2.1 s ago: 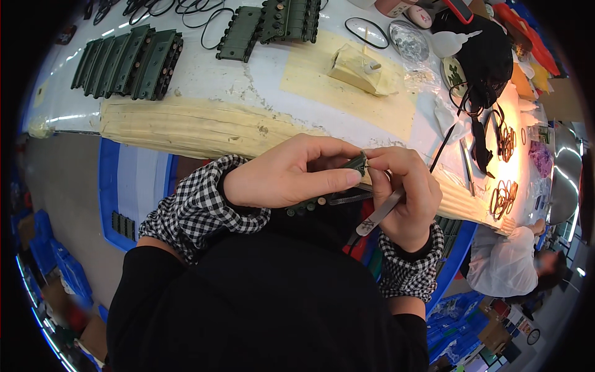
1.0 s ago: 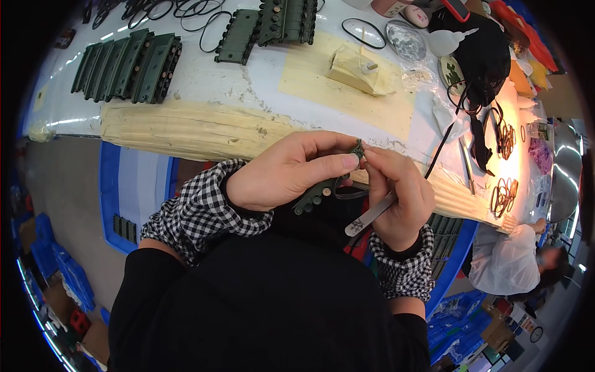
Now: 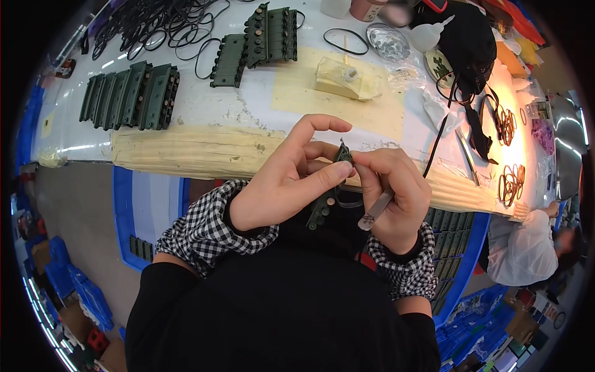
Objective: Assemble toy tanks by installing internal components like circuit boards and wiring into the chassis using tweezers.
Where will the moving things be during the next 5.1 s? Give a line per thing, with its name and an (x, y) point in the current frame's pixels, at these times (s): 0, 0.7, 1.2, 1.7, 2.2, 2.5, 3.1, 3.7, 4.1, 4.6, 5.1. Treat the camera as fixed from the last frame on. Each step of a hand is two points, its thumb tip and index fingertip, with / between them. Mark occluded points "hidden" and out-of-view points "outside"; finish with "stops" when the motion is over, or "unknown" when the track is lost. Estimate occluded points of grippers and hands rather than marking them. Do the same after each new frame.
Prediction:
green toy tank chassis: (329, 192) (334, 182) (314, 157) (315, 152) (315, 147) (319, 145) (316, 144) (319, 154) (323, 179) (326, 198) (340, 183)
black rubber track band: (349, 204) (350, 196) (340, 152) (328, 153) (329, 149) (330, 148) (326, 146) (329, 155) (328, 181) (329, 202) (328, 194)
metal tweezers: (377, 208) (372, 204) (351, 213) (362, 216) (340, 209) (321, 234) (371, 203) (383, 174) (403, 157) (404, 164) (400, 180)
left hand: (345, 169)/(347, 128) (344, 158)/(349, 132) (320, 126)/(323, 115) (320, 122)/(323, 109) (321, 116)/(321, 103) (323, 114)/(324, 101) (315, 114)/(322, 99) (322, 147)/(330, 94) (326, 165)/(346, 133) (335, 185)/(351, 149) (331, 193)/(346, 163)
right hand: (358, 163)/(359, 153) (355, 165)/(352, 147) (339, 186)/(343, 177) (326, 193)/(328, 182) (324, 191)/(328, 183) (328, 197)/(325, 188) (335, 183)/(339, 180) (342, 166)/(339, 163) (356, 155)/(351, 142) (353, 180)/(347, 166) (351, 183)/(353, 176)

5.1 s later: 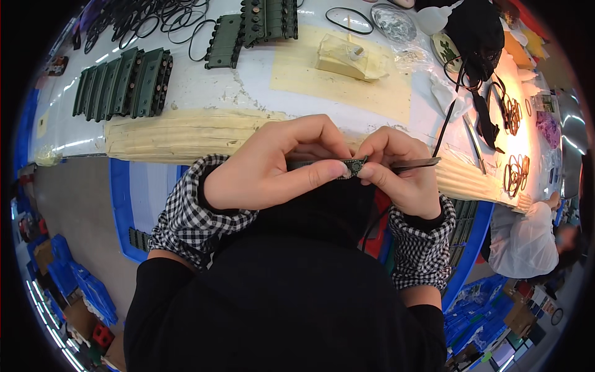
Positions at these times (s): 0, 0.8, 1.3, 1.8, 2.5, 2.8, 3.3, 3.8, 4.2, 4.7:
green toy tank chassis: (346, 167) (332, 157) (327, 142) (327, 138) (325, 145) stops
black rubber track band: (333, 179) (332, 165) (325, 151) (324, 148) (323, 154) (323, 151) (322, 153) (323, 153) hidden hidden
metal tweezers: (409, 165) (399, 174) (409, 189) (397, 186) (386, 201) (396, 163) (393, 171) (395, 171) (417, 165) (373, 159)
left hand: (336, 178)/(352, 146) (326, 163)/(333, 140) (319, 154)/(317, 132) (322, 146)/(320, 126) (321, 157)/(322, 137) (320, 155)/(321, 133) (322, 156)/(323, 134) (321, 155)/(321, 134) (318, 153)/(318, 136) (315, 155)/(318, 137)
right hand: (357, 167)/(359, 160) (354, 156)/(350, 146) (463, 184)/(390, 147) (364, 178)/(371, 155) (342, 174)/(344, 157) (354, 160)/(354, 147) (351, 171)/(357, 145) (349, 158)/(347, 142) (377, 153)/(373, 143) (341, 147)/(345, 134)

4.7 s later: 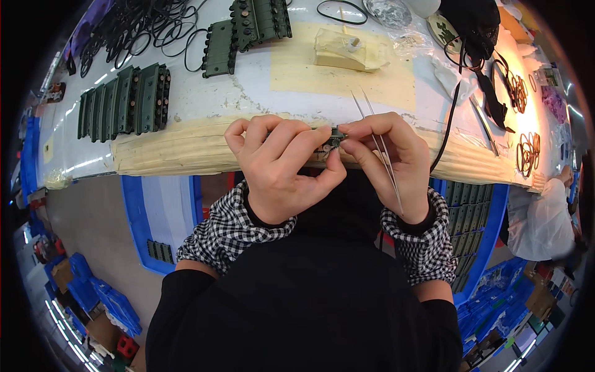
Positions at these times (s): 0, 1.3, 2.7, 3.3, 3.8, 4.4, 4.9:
green toy tank chassis: (329, 141) (330, 138) hidden (329, 141) (316, 124) (310, 75) (311, 78)
black rubber track band: hidden (327, 148) hidden (326, 148) (311, 135) (305, 84) (306, 88)
metal tweezers: (382, 152) (404, 162) (411, 143) (410, 131) (455, 119) (436, 90) (435, 87)
small glue applicator needle: (354, 42) (354, 42) (354, 42) (354, 42) (354, 42) (395, 29) (380, 36)
right hand: (349, 142)/(352, 129) (358, 154)/(362, 138) (356, 148)/(356, 129) (356, 140)/(348, 136) (423, 81)/(413, 75) (394, 46)/(405, 35) (391, 38)/(403, 33)

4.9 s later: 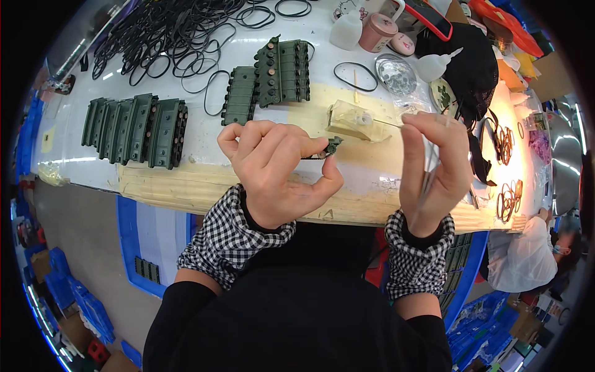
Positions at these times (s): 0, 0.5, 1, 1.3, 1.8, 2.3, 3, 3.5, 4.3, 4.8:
black rubber track band: (320, 157) (326, 162) (325, 162) (326, 162) (327, 164) (326, 164) (325, 164) (327, 165) (331, 169) (326, 169)
metal tweezers: (429, 172) (412, 166) (413, 166) (400, 151) (411, 169) (413, 170) (403, 174) (407, 182) (414, 177) (414, 176)
small glue applicator needle: (392, 125) (358, 149) (357, 148) (373, 117) (360, 146) (361, 144) (379, 120) stops
left hand: (319, 158)/(317, 146) (321, 163)/(321, 149) (321, 163)/(321, 149) (323, 162)/(321, 150) (324, 164)/(324, 150) (324, 164)/(323, 152) (323, 164)/(321, 152) (325, 163)/(325, 154) (330, 165)/(331, 156) (327, 166)/(326, 157)
right hand: (401, 123)/(412, 121) (379, 130)/(376, 134) (382, 129)/(377, 133) (382, 108)/(392, 113) (380, 129)/(375, 135) (387, 127)/(385, 132) (370, 152)/(398, 122) (360, 174)/(367, 158) (364, 168)/(368, 161) (362, 167)/(366, 158)

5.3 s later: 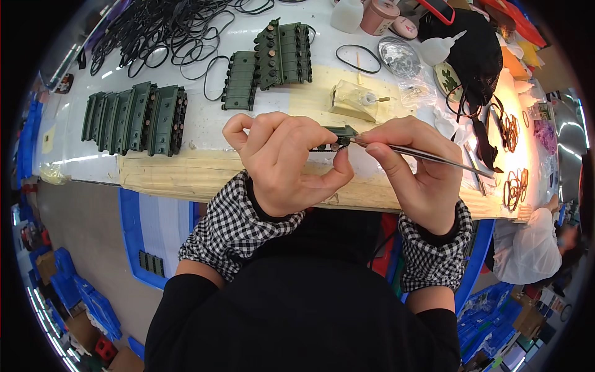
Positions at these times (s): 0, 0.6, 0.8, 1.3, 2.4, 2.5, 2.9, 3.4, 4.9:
green toy tank chassis: (335, 137) (336, 137) (335, 136) (332, 138) (311, 155) (323, 158) (335, 166) (344, 162) (348, 175)
black rubber track band: (330, 150) (335, 150) (333, 151) (327, 153) hidden hidden (345, 185) hidden (357, 197)
metal tweezers: (423, 155) (424, 160) (423, 171) (422, 197) (434, 230) (471, 215) (452, 137) (416, 122) (433, 149)
small glue applicator needle: (383, 100) (383, 100) (383, 100) (383, 100) (383, 100) (383, 100) (383, 100) (383, 100) (380, 128)
left hand: (332, 146)/(329, 138) (333, 148)/(331, 145) (337, 152)/(326, 144) (333, 152)/(323, 142) (279, 139)/(284, 132) (296, 137)/(300, 138) (310, 138)/(323, 142) (317, 133)/(337, 135) (320, 136)/(353, 140)
right hand: (369, 149)/(371, 138) (366, 153)/(372, 141) (366, 158)/(372, 145) (402, 266)/(395, 187) (517, 323)/(468, 293) (534, 241)/(470, 192) (431, 111)/(425, 106) (386, 101)/(397, 90) (400, 118)/(396, 114)

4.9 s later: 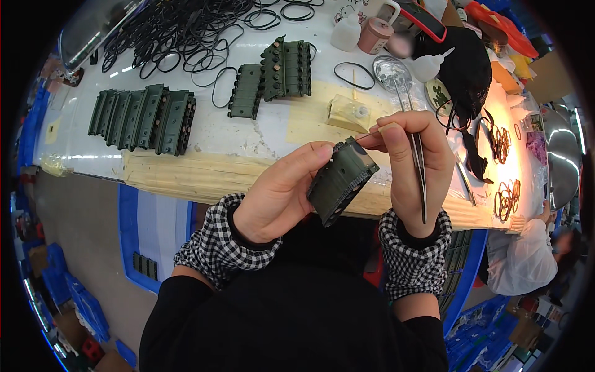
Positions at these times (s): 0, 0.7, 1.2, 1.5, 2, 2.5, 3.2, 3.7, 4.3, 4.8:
green toy tank chassis: (340, 180) (328, 152) (341, 155) (339, 160) (304, 137) (319, 160) (336, 192) (326, 188) (315, 193) (314, 191)
black rubber track band: (348, 201) hidden hidden hidden (306, 147) (327, 168) (358, 200) (347, 204) (322, 202) (318, 194)
metal tweezers: (416, 153) (410, 143) (383, 178) (380, 183) (423, 170) (382, 196) (383, 223) (368, 223) (382, 199) (394, 201)
small glue applicator needle: (368, 135) (362, 102) stops
left hand: (316, 144)/(346, 149) (310, 145)/(302, 122) (323, 154)/(319, 139) (321, 159)/(318, 144) (303, 149)/(289, 128) (307, 169)/(318, 159) (318, 194)/(307, 161) (308, 193)/(303, 169) (312, 201)/(322, 173) (302, 199)/(320, 176)
right hand: (386, 126)/(383, 123) (380, 118)/(391, 101) (347, 165)/(357, 142) (345, 169)/(354, 148) (406, 135)/(397, 121) (341, 180)/(358, 157) (345, 201)/(365, 192) (338, 201)/(345, 190) (355, 187)/(354, 163) (363, 193)/(366, 182)

